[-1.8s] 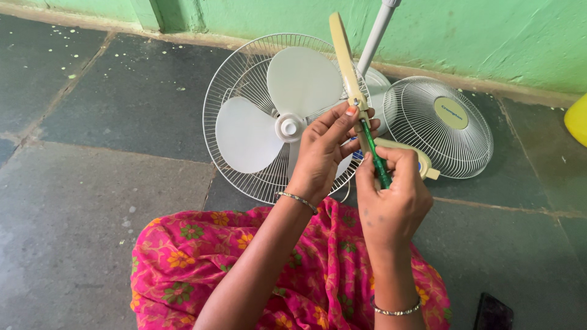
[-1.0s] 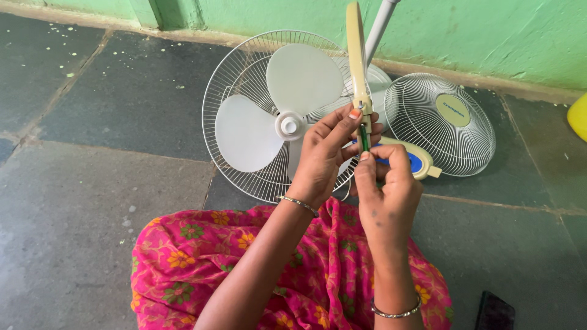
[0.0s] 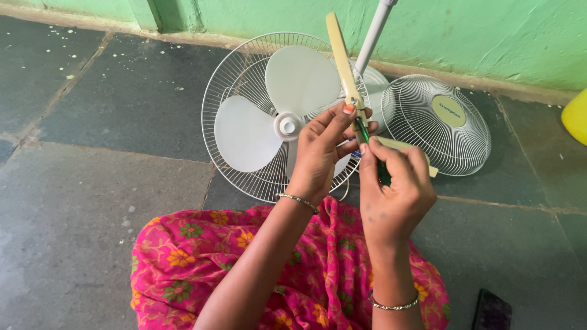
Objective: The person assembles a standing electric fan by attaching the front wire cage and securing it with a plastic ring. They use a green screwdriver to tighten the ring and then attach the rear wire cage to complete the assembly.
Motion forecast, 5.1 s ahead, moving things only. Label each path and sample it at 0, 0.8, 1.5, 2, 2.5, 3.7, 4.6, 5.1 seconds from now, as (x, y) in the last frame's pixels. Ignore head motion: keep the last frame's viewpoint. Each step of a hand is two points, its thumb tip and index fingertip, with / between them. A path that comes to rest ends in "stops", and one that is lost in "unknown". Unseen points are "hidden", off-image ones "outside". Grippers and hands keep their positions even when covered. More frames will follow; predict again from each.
cream plastic fan ring: (353, 99) (348, 98) (341, 96) (347, 92) (348, 87) (342, 84) (343, 89) (347, 92)
green screwdriver: (368, 142) (367, 153) (378, 158) (372, 150) (368, 143) (360, 135) (374, 142) (368, 140)
left hand: (346, 109)/(360, 107) (352, 110)/(355, 104) (342, 105)/(351, 102) (336, 97)/(352, 97) (337, 91)/(355, 89) (333, 88)/(349, 87) (335, 98)/(349, 95) (340, 102)/(354, 98)
right hand: (366, 146)/(376, 139) (356, 144)/(368, 141) (372, 163)/(388, 148) (372, 173)/(385, 151) (368, 164)/(379, 144) (359, 153)/(370, 134) (368, 145)/(385, 142) (371, 147)/(378, 151)

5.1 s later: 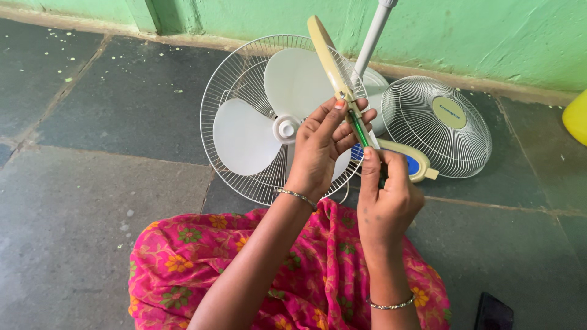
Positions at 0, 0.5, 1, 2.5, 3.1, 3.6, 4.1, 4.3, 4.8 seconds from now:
cream plastic fan ring: (344, 94) (346, 100) (345, 101) (341, 104) (338, 99) (341, 98) (335, 96) (333, 94) (327, 98)
green screwdriver: (365, 142) (374, 151) (365, 144) (371, 142) (368, 148) (367, 149) (366, 152) (364, 150) (365, 143)
left hand: (338, 104)/(352, 100) (341, 111)/(354, 105) (338, 110)/(351, 105) (337, 113)/(349, 109) (334, 109)/(347, 102) (338, 108)/(349, 101) (331, 105)/(342, 99) (330, 105)/(341, 99) (324, 108)/(334, 103)
right hand: (368, 150)/(376, 153) (368, 153)/(382, 150) (367, 151)/(374, 149) (374, 145)/(380, 137) (368, 156)/(378, 147) (363, 156)/(379, 147) (362, 161)/(382, 152) (358, 158)/(375, 155) (379, 155)/(388, 142)

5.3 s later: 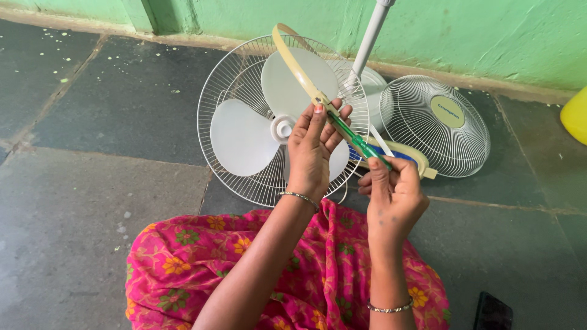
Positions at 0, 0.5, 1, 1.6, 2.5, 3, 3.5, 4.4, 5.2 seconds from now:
cream plastic fan ring: (320, 99) (314, 106) (313, 108) (312, 107) (305, 107) (304, 105) (288, 104) (230, 131) (212, 128)
green screwdriver: (360, 144) (358, 143) (357, 143) (354, 145) (348, 142) (344, 145) (336, 152) (354, 153) (387, 173)
left hand: (317, 108)/(325, 102) (316, 116)/(321, 108) (314, 117)/(319, 109) (314, 116)/(319, 107) (305, 117)/(311, 108) (303, 115)/(311, 106) (285, 115)/(292, 105) (220, 129)/(235, 125) (213, 130)/(215, 125)
right hand: (374, 158)/(376, 162) (378, 154)/(385, 150) (374, 156)/(376, 156) (384, 152)/(365, 159) (367, 159)/(371, 153) (362, 163)/(362, 164) (349, 172)/(340, 177) (361, 170)/(349, 169) (376, 164)/(382, 162)

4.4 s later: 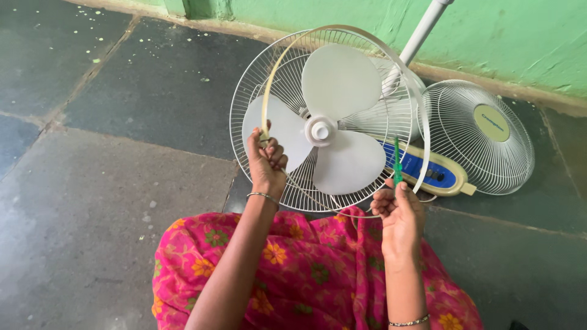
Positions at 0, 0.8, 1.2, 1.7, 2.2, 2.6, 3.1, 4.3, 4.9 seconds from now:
cream plastic fan ring: (265, 131) (243, 124) (244, 118) (237, 121) (226, 130) (232, 133) (231, 130) (235, 126) (234, 124)
green screwdriver: (397, 167) (426, 189) (409, 195) (406, 191) (401, 189) (409, 172) (418, 160) (420, 82) (379, 36)
left hand: (256, 128)/(271, 125) (245, 127)/(247, 121) (244, 127)/(248, 121) (240, 127)/(244, 121) (225, 135)/(228, 133) (230, 141)/(232, 140) (235, 139)/(228, 132) (233, 137)/(234, 131) (233, 136)/(235, 131)
right hand: (403, 186)/(389, 183) (414, 177)/(421, 176) (404, 186)/(408, 183) (399, 182)/(401, 177) (395, 181)/(403, 175) (403, 163)/(411, 158) (410, 151)/(414, 146) (407, 72)/(409, 73) (363, 31)/(368, 32)

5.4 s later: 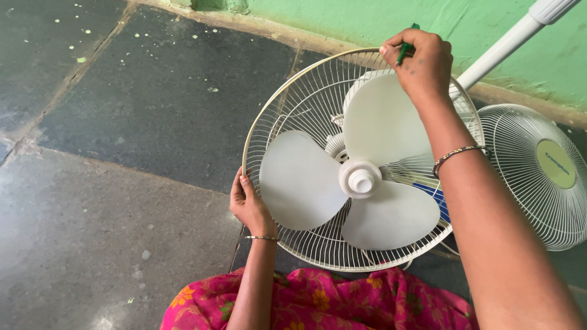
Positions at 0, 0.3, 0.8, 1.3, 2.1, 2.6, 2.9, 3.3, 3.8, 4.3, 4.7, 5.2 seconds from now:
cream plastic fan ring: (245, 165) (245, 164) (243, 163) (242, 163) (243, 155) (255, 118) (255, 117) (255, 119) (249, 135) (243, 155) (243, 174) (249, 189)
green screwdriver: (406, 46) (382, 45) (343, 49) (304, 62) (304, 62) (304, 64) (303, 62) (305, 64) (308, 67) (307, 69) (306, 76) (301, 144)
left hand: (243, 177)/(244, 167) (243, 176)/(244, 166) (241, 175)/(244, 165) (241, 175)/(244, 165) (240, 165)/(238, 155) (253, 117)/(254, 117) (252, 116)/(254, 122) (255, 120)/(254, 123) (254, 143)/(247, 130) (246, 153)/(242, 149) (249, 184)/(243, 173) (264, 214)/(256, 213)
right hand: (384, 48)/(388, 47) (360, 48)/(365, 46) (322, 56)/(331, 55) (299, 67)/(299, 72) (309, 74)/(300, 73) (310, 73)/(303, 75) (311, 71)/(304, 75) (310, 73)/(304, 74) (306, 75)/(304, 77) (312, 77)/(303, 78) (310, 81)/(303, 84) (287, 163)/(288, 143)

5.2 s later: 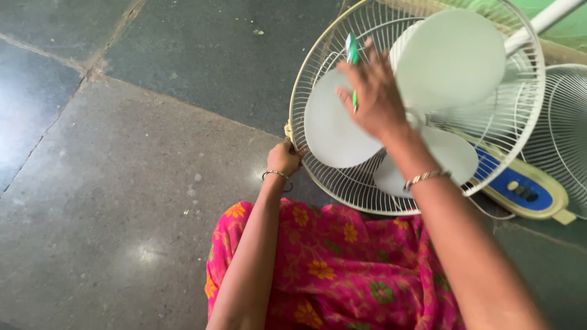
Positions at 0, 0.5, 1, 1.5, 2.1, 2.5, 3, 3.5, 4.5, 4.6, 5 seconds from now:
cream plastic fan ring: (291, 126) (287, 123) (287, 111) (285, 111) (283, 113) (287, 113) (286, 114) (286, 113) stops
green screwdriver: (353, 70) (341, 187) (331, 170) (328, 169) (332, 188) (343, 193) (344, 195) (346, 196) (346, 198) (345, 198) (351, 199)
left hand: (303, 151)/(296, 151) (302, 159)/(295, 146) (299, 148)/(293, 142) (301, 143)/(293, 141) (303, 147)/(295, 146) (314, 165)/(306, 159) (312, 170)/(304, 158) (312, 171)/(303, 159) (313, 168)/(305, 161) stops
right hand: (337, 90)/(341, 69) (343, 198)/(331, 185) (331, 185)/(327, 172) (326, 187)/(323, 174) (324, 198)/(324, 188) (334, 195)/(335, 188) (336, 194)/(338, 189) (336, 195)/(338, 189) (336, 197)/(338, 195) (337, 197)/(338, 194) (352, 202)/(346, 195)

